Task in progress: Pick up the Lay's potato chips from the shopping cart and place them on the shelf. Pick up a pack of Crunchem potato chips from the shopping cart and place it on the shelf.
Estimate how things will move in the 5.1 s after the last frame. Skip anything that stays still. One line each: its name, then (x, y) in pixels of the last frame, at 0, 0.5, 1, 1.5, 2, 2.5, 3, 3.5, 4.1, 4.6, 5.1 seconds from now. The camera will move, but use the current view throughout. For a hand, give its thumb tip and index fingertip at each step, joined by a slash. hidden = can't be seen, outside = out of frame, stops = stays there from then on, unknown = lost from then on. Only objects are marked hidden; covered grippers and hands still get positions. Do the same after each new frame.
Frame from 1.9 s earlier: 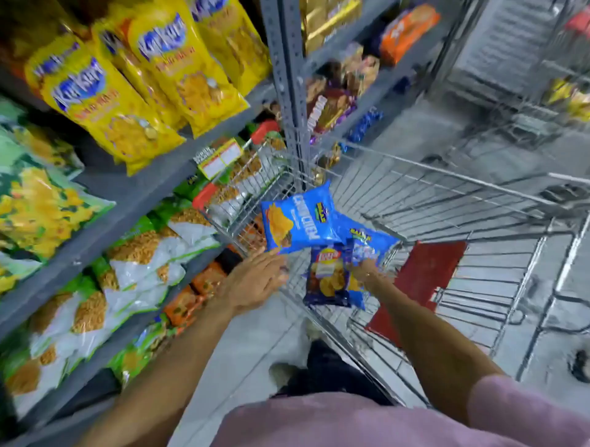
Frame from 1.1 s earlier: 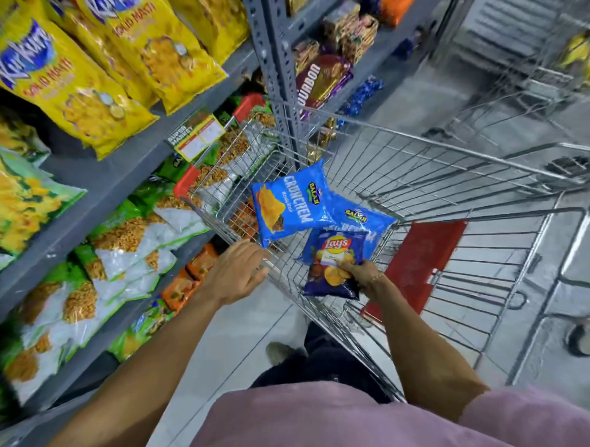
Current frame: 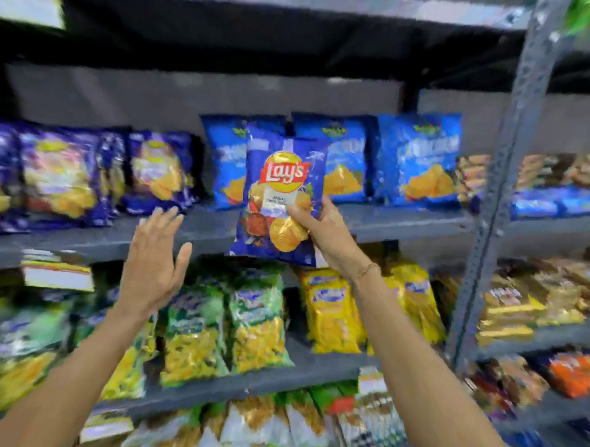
dark blue Lay's chips bag: (279, 199) (174, 157) (158, 173) (152, 183) (147, 177) (139, 171) (148, 167) (141, 167) (148, 168) stops
left hand: (186, 243)/(178, 218) (89, 237)/(84, 220) (88, 239)/(89, 235) (88, 239)/(90, 236) (88, 241)/(88, 238) (88, 241)/(87, 239) (87, 240)/(87, 238) (83, 239)/(90, 236) (309, 312)/(312, 315) outside outside
right hand: (284, 205)/(290, 195) (174, 170)/(188, 158) (158, 177)/(172, 169) (167, 181)/(194, 177) (163, 197)/(176, 187) (154, 195)/(177, 184) (162, 197)/(181, 185) (151, 198)/(185, 180) (339, 325)/(336, 318) outside outside

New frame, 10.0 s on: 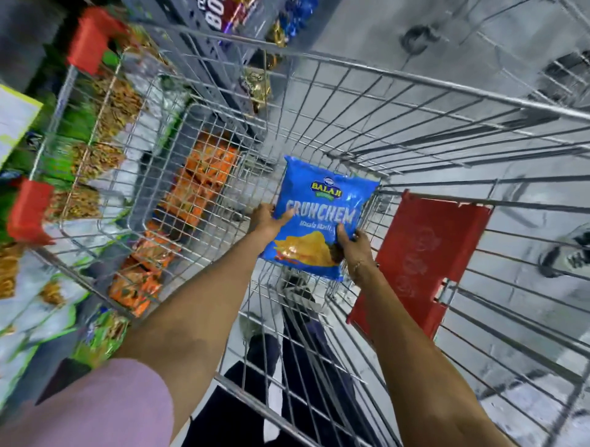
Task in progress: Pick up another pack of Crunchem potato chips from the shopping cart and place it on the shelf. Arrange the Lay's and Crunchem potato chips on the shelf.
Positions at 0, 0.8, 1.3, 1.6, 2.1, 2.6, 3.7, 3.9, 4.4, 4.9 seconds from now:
blue Crunchem chips bag: (316, 219) (269, 190) hidden hidden hidden hidden hidden hidden hidden hidden
left hand: (300, 210)/(283, 220) (219, 187)/(206, 196) unknown
right hand: (334, 226)/(343, 231) (300, 208)/(307, 198) unknown

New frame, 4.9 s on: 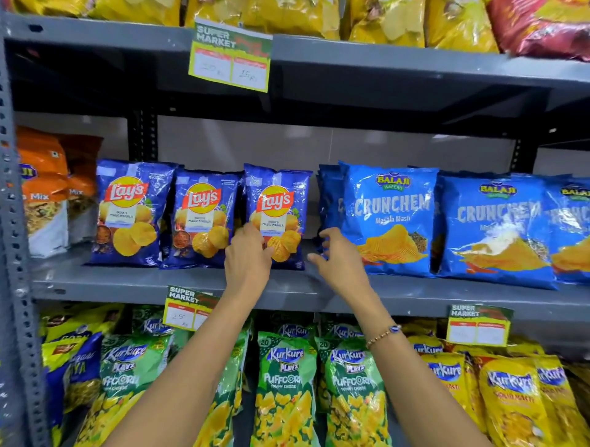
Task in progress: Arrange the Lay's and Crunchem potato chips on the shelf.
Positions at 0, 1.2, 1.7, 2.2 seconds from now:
blue Crunchem chips bag: (496, 229) (496, 229) (491, 229) (473, 223)
left hand: (270, 246)/(257, 240) (380, 246)/(360, 237) (485, 269)/(461, 267) (467, 271)/(442, 255)
right hand: (310, 253)/(323, 231) (432, 253)/(440, 235) (527, 267)/(537, 261) (506, 266)/(509, 254)

